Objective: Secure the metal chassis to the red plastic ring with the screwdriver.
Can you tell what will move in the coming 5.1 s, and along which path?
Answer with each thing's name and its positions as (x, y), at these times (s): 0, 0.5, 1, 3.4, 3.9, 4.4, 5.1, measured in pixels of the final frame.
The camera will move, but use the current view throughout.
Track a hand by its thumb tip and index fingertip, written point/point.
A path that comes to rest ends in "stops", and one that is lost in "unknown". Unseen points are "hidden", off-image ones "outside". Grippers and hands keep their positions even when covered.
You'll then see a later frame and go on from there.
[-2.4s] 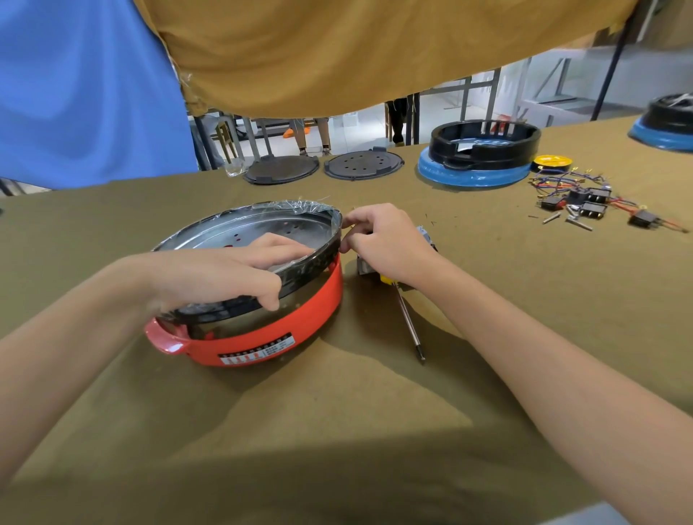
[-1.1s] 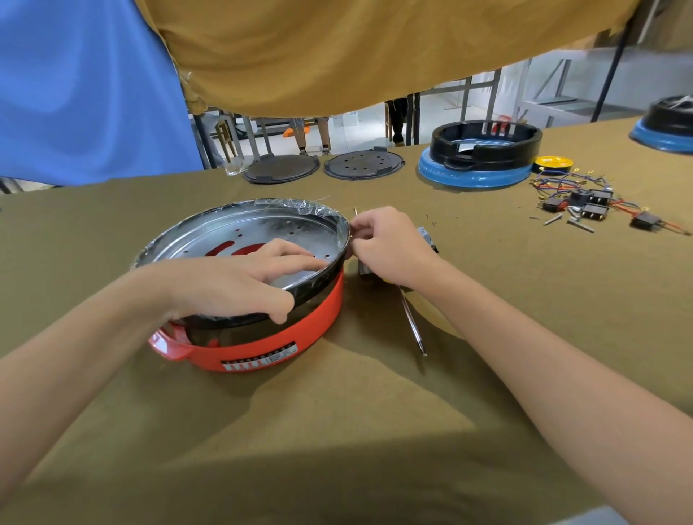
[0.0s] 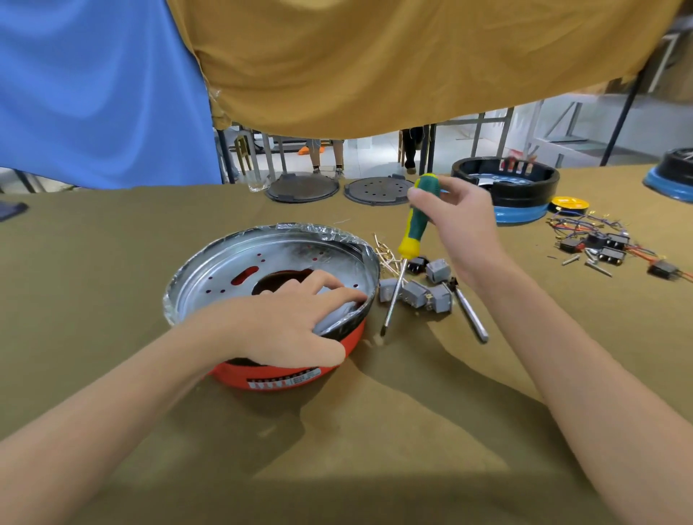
green and yellow screwdriver: (408, 249) (413, 213) (418, 214) (408, 316) stops
small black screw: (382, 333) hidden hidden (448, 411) stops
left hand: (339, 350)/(373, 294) (342, 351)/(369, 296) (353, 350)/(363, 293) unknown
right hand: (411, 191)/(415, 182) (384, 139)/(381, 134) (373, 147)/(380, 147) (360, 276)/(364, 275) (360, 290)/(362, 276) stops

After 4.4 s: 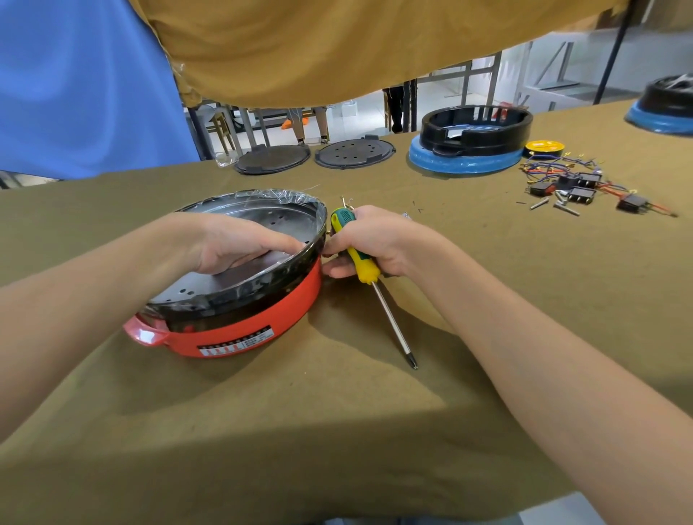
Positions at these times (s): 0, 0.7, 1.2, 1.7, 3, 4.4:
round metal chassis: (235, 254) (233, 250) (235, 250) (235, 248) (228, 267) (233, 270)
green and yellow screwdriver: (370, 277) (370, 276) (371, 276) (372, 275) (350, 137) (305, 147)
small black screw: (415, 366) (414, 366) (416, 365) (418, 364) (311, 231) (291, 247)
left hand: (308, 258)/(295, 267) (301, 251)/(290, 266) (303, 250)/(290, 281) (309, 248)/(291, 275) (322, 243)/(285, 252) (320, 250)/(296, 251)
right hand: (320, 253)/(324, 239) (320, 253)/(326, 239) (322, 253)/(326, 239) (325, 254)/(326, 240) (353, 40)/(372, 75) (274, 56)/(306, 81)

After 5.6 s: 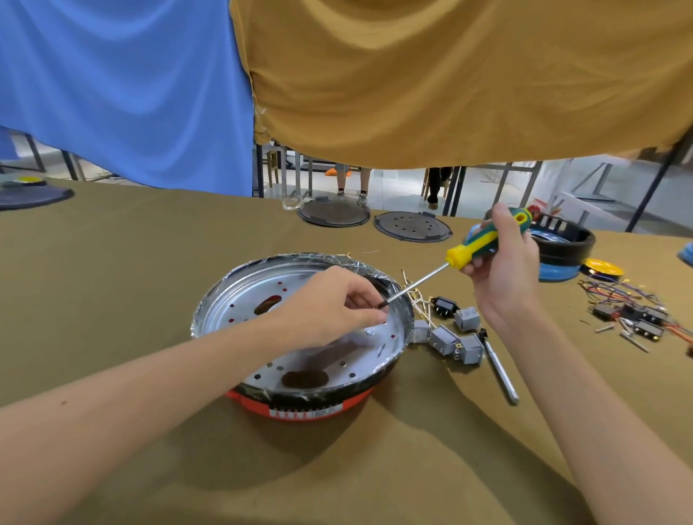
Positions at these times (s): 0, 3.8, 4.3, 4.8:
round metal chassis: (302, 326) (300, 344) (300, 343) (296, 336)
green and yellow screwdriver: (460, 257) (432, 345) stops
right hand: (496, 203)/(487, 219) (383, 298)/(402, 303) (384, 297)/(396, 300) (387, 286)/(400, 299)

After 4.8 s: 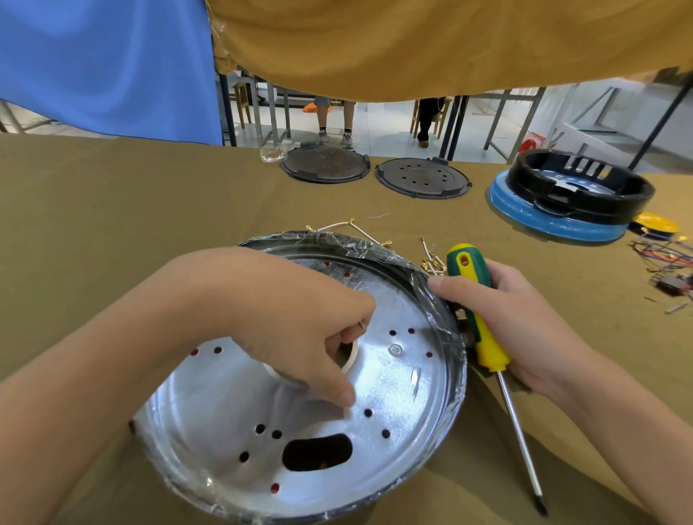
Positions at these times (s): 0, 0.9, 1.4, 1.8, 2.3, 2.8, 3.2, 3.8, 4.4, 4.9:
round metal chassis: (303, 373) (300, 364) (300, 364) (300, 364) (300, 364) (300, 364) (300, 364) (300, 364) (300, 364) (285, 366)
green and yellow screwdriver: (495, 360) (524, 289) (523, 293) (522, 291) (529, 271) (576, 254) (552, 252) (525, 240) (453, 231) (458, 224)
small black screw: hidden hidden (429, 353) (430, 353) (435, 353) (437, 344) (437, 351) (431, 346) (421, 340) (417, 338)
left hand: (358, 415)/(339, 356) (437, 304)/(400, 315) (431, 351)/(431, 342) (428, 349)/(433, 347) (433, 353)/(437, 351) (436, 357)/(433, 348) (435, 361)/(439, 352) (432, 353)/(433, 345) (426, 347)/(416, 335) (420, 344)/(415, 337)
right hand: (424, 283)/(438, 296) (528, 205)/(528, 242) (526, 205)/(526, 242) (528, 202)/(526, 239) (559, 183)/(544, 220) (648, 150)/(636, 182) (599, 141)/(560, 196) (552, 125)/(529, 172) (438, 126)/(429, 67) (453, 116)/(451, 58)

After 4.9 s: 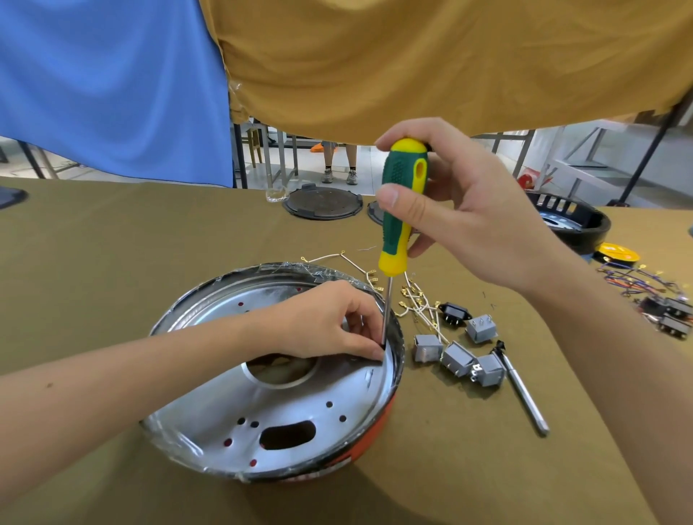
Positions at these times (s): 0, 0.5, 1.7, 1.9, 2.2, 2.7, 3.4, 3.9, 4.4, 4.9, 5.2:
round metal chassis: (274, 370) (273, 370) (276, 369) (271, 365) (267, 362) (273, 359) (286, 356) stops
green and yellow screwdriver: (394, 255) (475, 257) (448, 347) (446, 352) (441, 366) (436, 362) (434, 365) (435, 367) (438, 367) (462, 277) (476, 272)
left hand: (386, 354)/(380, 347) (362, 330)/(358, 328) (382, 356)/(387, 353) (378, 355)/(380, 353) (371, 354)/(375, 355) (381, 352)/(382, 349) (386, 352)/(388, 347) (396, 347)/(395, 345) (396, 348)/(397, 349) (393, 348)/(397, 351) (388, 345)/(394, 348)
right hand: (382, 185)/(382, 147) (493, 181)/(488, 181) (418, 265)/(409, 270) (407, 272)/(401, 277) (372, 314)/(385, 292) (391, 306)/(392, 284) (397, 302)/(401, 290) (397, 303)/(399, 294) (396, 305)/(398, 295) (486, 212)/(468, 228) (533, 199)/(526, 209)

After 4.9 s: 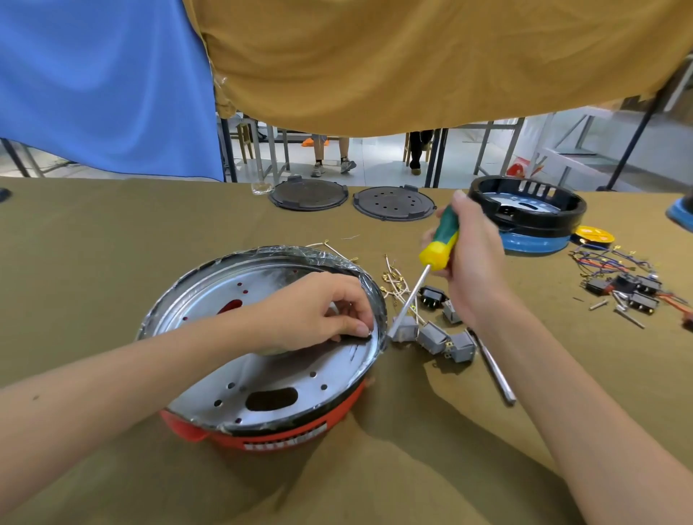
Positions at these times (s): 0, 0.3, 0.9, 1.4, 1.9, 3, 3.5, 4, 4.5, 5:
green and yellow screwdriver: (434, 258) (444, 251) (419, 246) (383, 235) (373, 228) (370, 231) (383, 232) (375, 236) (377, 233) (370, 237)
left hand: (368, 328)/(370, 330) (363, 325)/(368, 327) (362, 322)/(365, 325) (369, 324)/(366, 327) (370, 322)/(364, 325) (374, 318)/(377, 316) (370, 347)/(312, 320) (365, 375)/(316, 321) (371, 371)/(319, 316) (367, 357)/(315, 317)
right hand: (454, 194)/(438, 210) (494, 178)/(488, 188) (440, 160)/(456, 155) (362, 157)/(383, 140) (356, 159)/(357, 114) (343, 166)/(351, 145) (363, 135)/(367, 148) (347, 175)/(354, 157) (348, 167)/(351, 166) (343, 182)/(344, 156)

